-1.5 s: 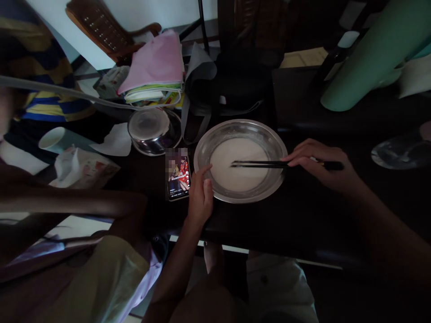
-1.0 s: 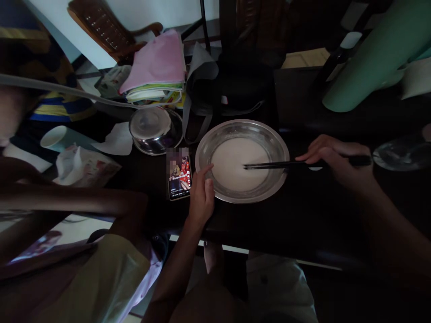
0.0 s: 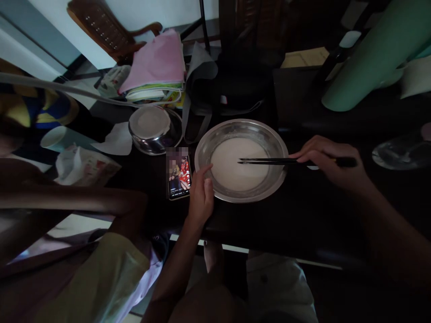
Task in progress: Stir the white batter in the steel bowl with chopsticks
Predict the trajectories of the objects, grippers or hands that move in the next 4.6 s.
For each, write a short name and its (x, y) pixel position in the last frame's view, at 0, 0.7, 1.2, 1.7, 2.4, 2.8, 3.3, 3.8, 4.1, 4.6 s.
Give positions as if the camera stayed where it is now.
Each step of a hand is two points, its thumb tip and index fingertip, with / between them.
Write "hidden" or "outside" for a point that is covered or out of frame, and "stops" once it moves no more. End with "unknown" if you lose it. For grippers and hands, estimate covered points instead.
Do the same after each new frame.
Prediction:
pair of black chopsticks: (297, 161) (294, 160) (306, 166) (287, 166) (285, 168) (287, 164) (304, 163) (286, 168) (297, 167) (288, 161)

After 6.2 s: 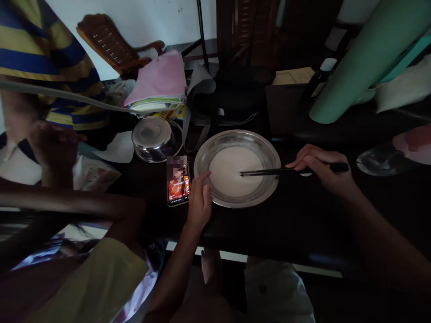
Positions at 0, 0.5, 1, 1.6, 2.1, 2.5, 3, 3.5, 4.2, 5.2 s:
pair of black chopsticks: (294, 170) (282, 177) (283, 169) (281, 178) (282, 170) (288, 169) (288, 177) (276, 172) (276, 175) (294, 174)
right hand: (295, 160)/(290, 174) (291, 166)/(285, 178) (291, 164)/(286, 174) (290, 167)/(284, 178) (290, 165)/(284, 175) (294, 162)/(287, 174) (292, 164)/(286, 178) (288, 168)/(283, 176) (287, 169)/(282, 178) (296, 161)/(289, 175)

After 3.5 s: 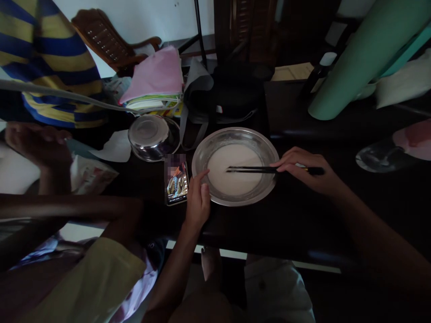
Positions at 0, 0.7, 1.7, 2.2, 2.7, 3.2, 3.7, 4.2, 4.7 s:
pair of black chopsticks: (275, 170) (275, 173) (294, 172) (274, 173) (281, 167) (292, 170) (278, 175) (278, 167) (290, 170)
right hand: (287, 165)/(282, 174) (286, 167)/(281, 176) (296, 159)/(289, 173) (285, 168)/(280, 176) (289, 163)/(284, 172) (294, 158)/(288, 172) (287, 166)/(282, 176) (287, 163)/(282, 171) (292, 159)/(286, 172)

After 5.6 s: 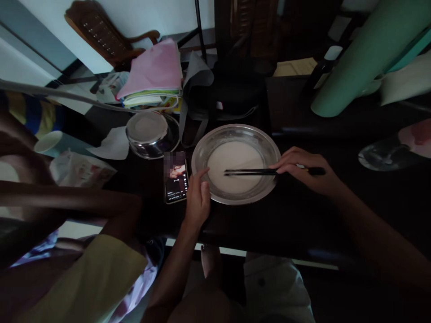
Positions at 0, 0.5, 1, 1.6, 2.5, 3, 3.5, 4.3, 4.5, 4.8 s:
pair of black chopsticks: (275, 171) (282, 164) (289, 172) (285, 164) (280, 173) (282, 165) (289, 170) (277, 171) (291, 166) (287, 165)
right hand: (286, 166)/(280, 174) (289, 161)/(283, 171) (292, 159)/(286, 173) (291, 160)/(286, 171) (289, 163)/(284, 173) (288, 161)/(284, 171) (291, 160)/(287, 172) (288, 164)/(283, 173) (293, 158)/(287, 170) (291, 158)/(286, 170)

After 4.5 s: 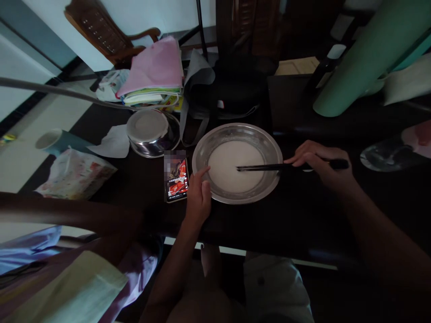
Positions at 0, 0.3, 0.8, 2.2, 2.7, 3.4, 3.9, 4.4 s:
pair of black chopsticks: (292, 166) (288, 164) (284, 170) (283, 172) (280, 164) (280, 165) (293, 168) (275, 168)
right hand: (294, 158)/(289, 170) (293, 158)/(287, 170) (292, 161)/(286, 172) (291, 163)/(285, 174) (289, 162)/(285, 170) (289, 161)/(284, 170) (295, 157)/(287, 171) (287, 164)/(282, 172)

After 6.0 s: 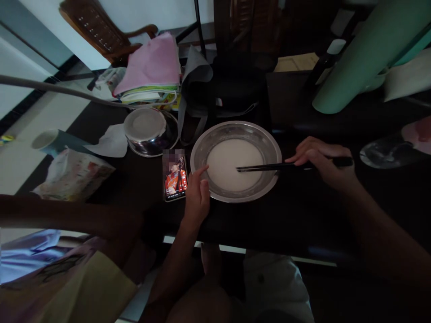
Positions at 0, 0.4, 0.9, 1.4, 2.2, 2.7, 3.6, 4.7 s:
pair of black chopsticks: (294, 165) (292, 167) (275, 167) (292, 163) (292, 169) (275, 169) (290, 163) (293, 163)
right hand: (295, 153)/(289, 168) (294, 154)/(288, 169) (287, 163)/(281, 171) (295, 153)/(289, 168) (294, 155)/(288, 171) (286, 163)/(281, 171) (294, 154)/(287, 167) (296, 153)/(288, 167)

